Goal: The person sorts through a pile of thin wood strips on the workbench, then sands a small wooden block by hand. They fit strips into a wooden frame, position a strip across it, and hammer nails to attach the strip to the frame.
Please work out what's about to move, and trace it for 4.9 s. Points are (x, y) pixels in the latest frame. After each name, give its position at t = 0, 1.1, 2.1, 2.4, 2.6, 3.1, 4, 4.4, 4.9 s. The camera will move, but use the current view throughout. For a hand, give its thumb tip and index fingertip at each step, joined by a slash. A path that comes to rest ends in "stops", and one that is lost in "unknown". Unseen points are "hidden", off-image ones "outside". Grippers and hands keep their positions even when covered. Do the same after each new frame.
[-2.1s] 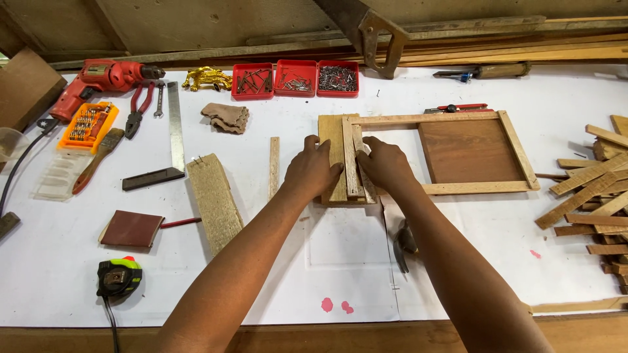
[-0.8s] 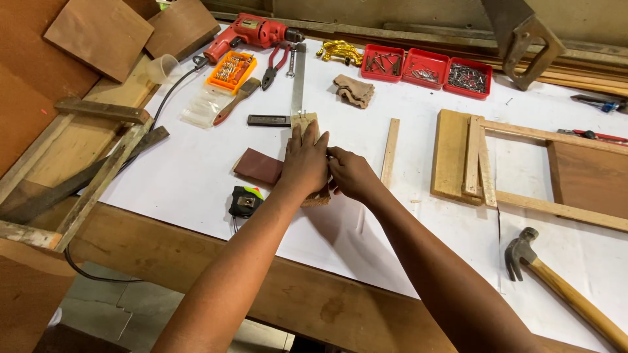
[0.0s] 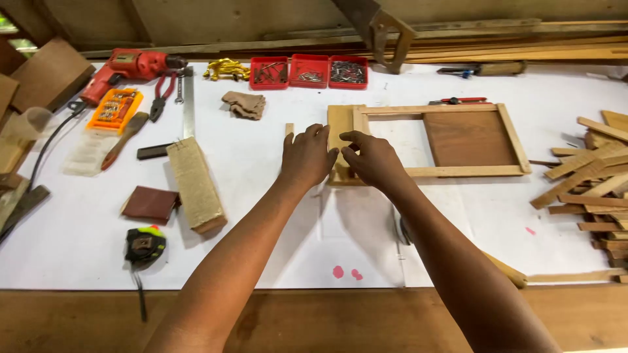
rectangular wooden frame: (439, 142) (437, 140) (425, 144) (411, 147) (404, 147) (416, 148) (409, 148) stops
short thin wood strip: (366, 127) (366, 127) (375, 141) (358, 146) (349, 147) (348, 156) (339, 155) (341, 156) (402, 136)
dark brown wooden panel: (469, 139) (457, 137) (458, 140) (444, 141) (438, 142) (447, 138) stops
flat yellowish wooden board: (342, 135) (342, 135) (348, 142) (333, 145) (324, 145) (330, 149) (323, 146) stops
left hand: (335, 153)/(325, 127) (437, 146)/(423, 112) (440, 161)/(410, 127) (422, 163)/(395, 131) (415, 165)/(388, 132) (348, 144)/(334, 119) (333, 161)/(320, 144) (335, 160)/(321, 142) (390, 147)/(384, 130)
right hand: (345, 151)/(343, 139) (463, 130)/(475, 111) (482, 137)/(490, 126) (468, 139)/(475, 128) (464, 137)/(471, 129) (382, 163)/(383, 145) (338, 165)/(342, 144) (339, 171)/(340, 148) (391, 155)/(397, 136)

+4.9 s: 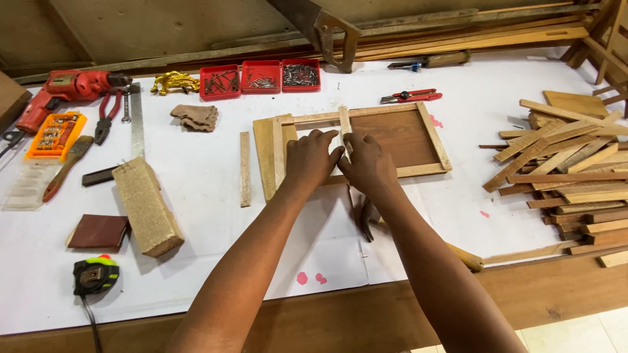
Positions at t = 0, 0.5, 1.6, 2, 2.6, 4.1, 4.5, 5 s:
short thin wood strip: (347, 139) (384, 140) (390, 141) stops
left hand: (342, 149)/(335, 133) (381, 145)/(376, 126) (385, 151)/(385, 129) (397, 185)/(392, 148) (399, 180)/(391, 146) (398, 183)/(390, 147) (401, 182)/(396, 148) (387, 173)/(382, 143)
right hand: (342, 157)/(348, 138) (382, 151)/(385, 137) (393, 154)/(391, 134) (394, 154)/(391, 134) (395, 154)/(393, 133) (413, 142)/(415, 126) (411, 153)/(412, 141) (388, 151)/(389, 140)

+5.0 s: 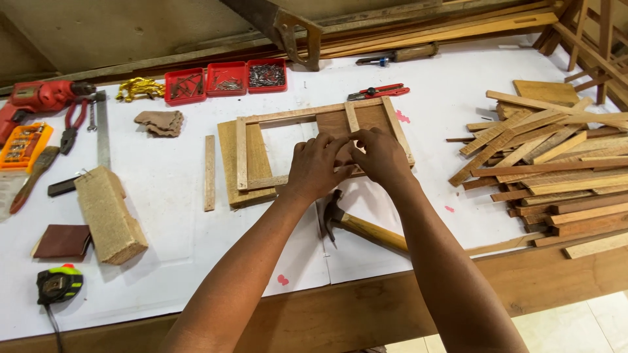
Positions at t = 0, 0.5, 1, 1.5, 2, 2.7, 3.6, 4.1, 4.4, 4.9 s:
black and green tape measure: (60, 284) (60, 284) (60, 284) (60, 284) (58, 278) (138, 201) (335, 143) (325, 170) stops
left hand: (351, 171)/(345, 141) (256, 181)/(245, 157) (232, 169)/(223, 151) (176, 168)/(167, 151) (51, 302)/(20, 268) (131, 223)/(114, 184) (354, 147)/(351, 135) (347, 163)/(344, 170) (353, 168)/(339, 178) (352, 166)/(335, 175)
right hand: (350, 148)/(352, 137) (252, 169)/(253, 153) (232, 161)/(235, 148) (178, 160)/(179, 148) (33, 276)/(35, 263) (126, 194)/(136, 190) (359, 137)/(358, 137) (404, 158)/(401, 158) stops

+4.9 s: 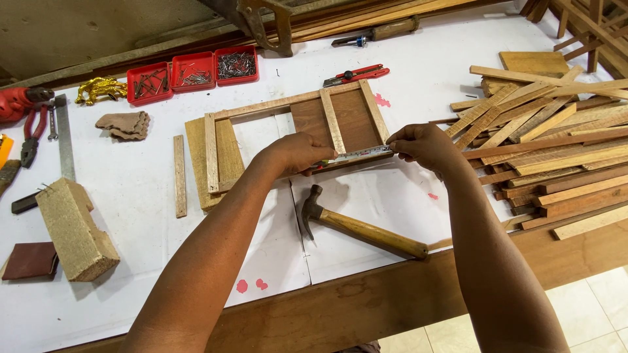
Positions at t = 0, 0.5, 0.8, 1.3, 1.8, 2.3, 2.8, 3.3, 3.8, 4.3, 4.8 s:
short thin wood strip: (333, 123) (333, 123) (333, 123) (333, 123) (333, 136) (332, 138) (331, 131) stops
black and green tape measure: (311, 165) (303, 126) (304, 120) (312, 119) (307, 110) (304, 109) (302, 108) (325, 103) (299, 115) (298, 118) (309, 138)
left hand: (338, 156)/(322, 167) (319, 111)/(314, 118) (319, 107)/(311, 117) (329, 110)/(325, 108) (316, 116)/(310, 94) (310, 118)/(310, 103) (310, 115)/(304, 89) (336, 77)/(326, 79) (310, 96)/(299, 107) (305, 99)/(296, 111) (323, 123)/(312, 137)
right hand: (392, 146)/(392, 145) (372, 99)/(370, 100) (368, 94)/(367, 95) (352, 101)/(349, 101) (330, 110)/(335, 103) (327, 114)/(331, 109) (330, 105)/(335, 92) (335, 96)/(335, 102) (369, 99)/(370, 105) (368, 99)/(367, 103) (385, 118)/(385, 123)

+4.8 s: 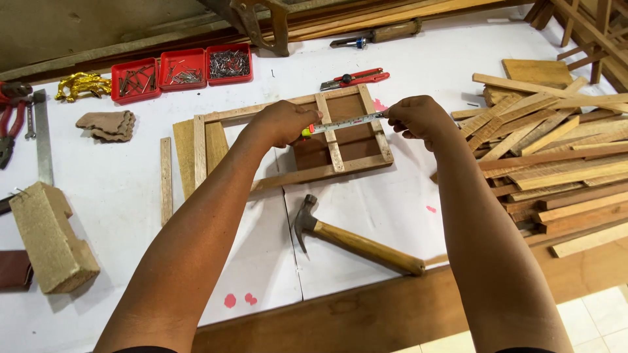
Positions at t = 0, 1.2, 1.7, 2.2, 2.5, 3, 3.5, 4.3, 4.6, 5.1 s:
black and green tape measure: (306, 131) (239, 133) (98, 165) (102, 164) stops
left hand: (322, 116)/(310, 130) (260, 134)/(248, 118) (109, 179)/(90, 137) (134, 153)/(125, 116) (201, 84)/(197, 64) (217, 55)/(222, 56) (223, 55)/(220, 51) (206, 52)/(210, 49) (217, 56)/(216, 53) (214, 55)/(217, 55)
right hand: (388, 111)/(388, 116) (257, 129)/(249, 130) (87, 161)/(92, 148) (117, 140)/(123, 127) (202, 74)/(207, 68) (237, 53)/(241, 55) (227, 45)/(234, 43) (226, 43)/(230, 39) (234, 49)/(238, 49) (231, 52)/(236, 49)

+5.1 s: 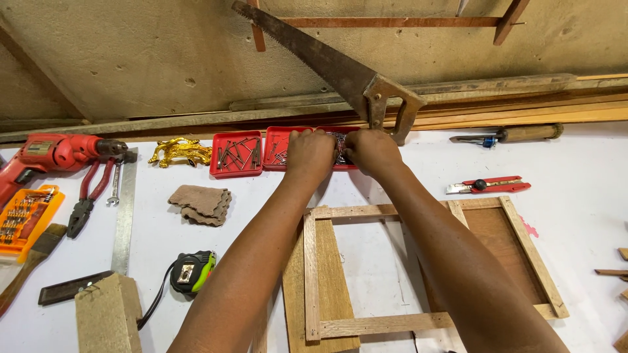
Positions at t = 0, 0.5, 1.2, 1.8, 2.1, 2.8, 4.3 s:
short thin wood strip: (459, 216) (459, 216) (459, 216) (459, 216) (459, 216) (459, 216) (432, 245)
small metal nails: hidden (352, 144) (413, 229) hidden hidden (409, 191) (455, 207)
left hand: (325, 151)/(326, 151) (347, 154)/(344, 148) (403, 229)/(395, 221) (330, 156)/(324, 148) (334, 157)/(329, 152) (410, 195)/(398, 192) (468, 235)/(449, 206)
right hand: (345, 151)/(349, 147) (358, 142)/(356, 143) (424, 239)/(423, 219) (349, 158)/(351, 151) (345, 154)/(347, 152) (417, 204)/(417, 188) (459, 207)/(458, 201)

